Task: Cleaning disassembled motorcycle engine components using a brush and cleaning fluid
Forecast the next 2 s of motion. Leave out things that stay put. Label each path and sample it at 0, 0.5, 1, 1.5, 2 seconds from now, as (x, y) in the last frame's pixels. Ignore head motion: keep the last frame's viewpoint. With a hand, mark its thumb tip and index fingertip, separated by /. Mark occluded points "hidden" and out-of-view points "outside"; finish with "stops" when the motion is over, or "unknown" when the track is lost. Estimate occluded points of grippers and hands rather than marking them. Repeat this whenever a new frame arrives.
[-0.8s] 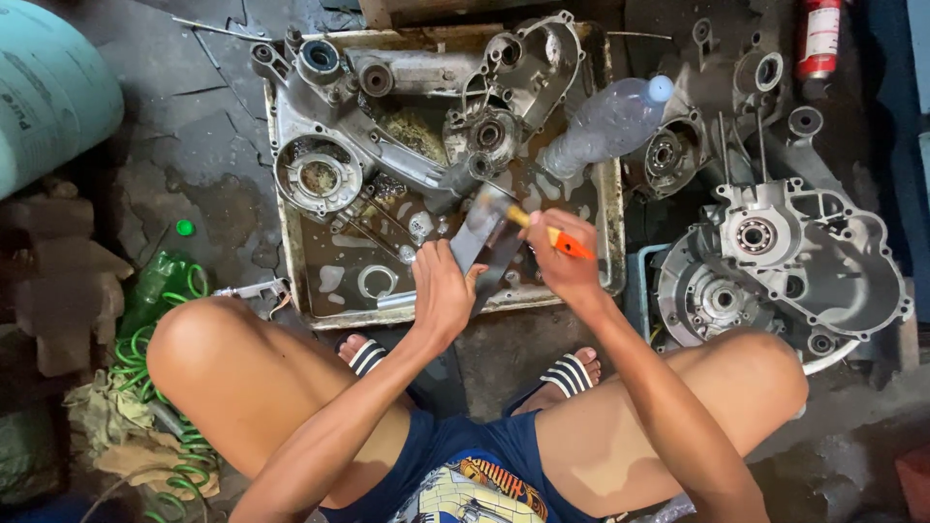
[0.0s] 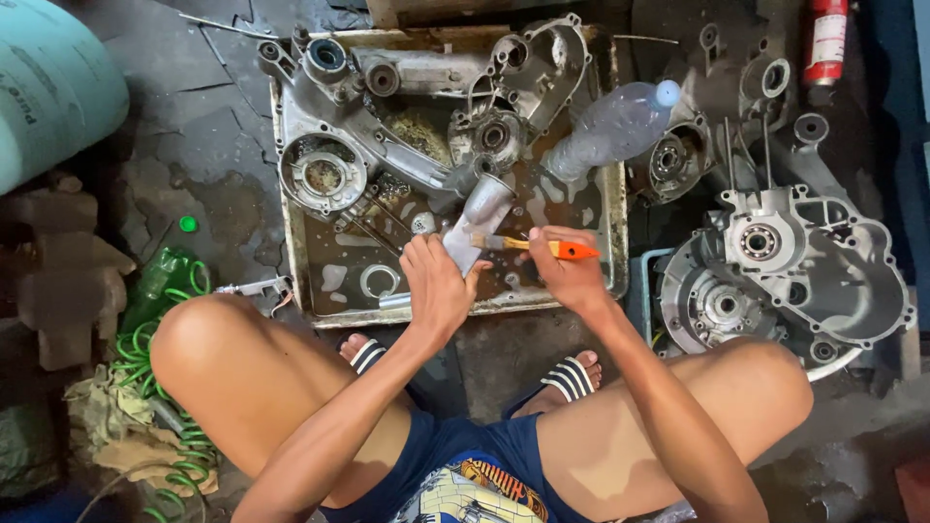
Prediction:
orange-handled paintbrush: (535, 245) (507, 270) (511, 269) (545, 243) (541, 239)
right hand: (530, 226)/(541, 269) (496, 260)/(512, 288) (504, 258)/(515, 289) (537, 230)/(542, 265) (532, 227)/(532, 260)

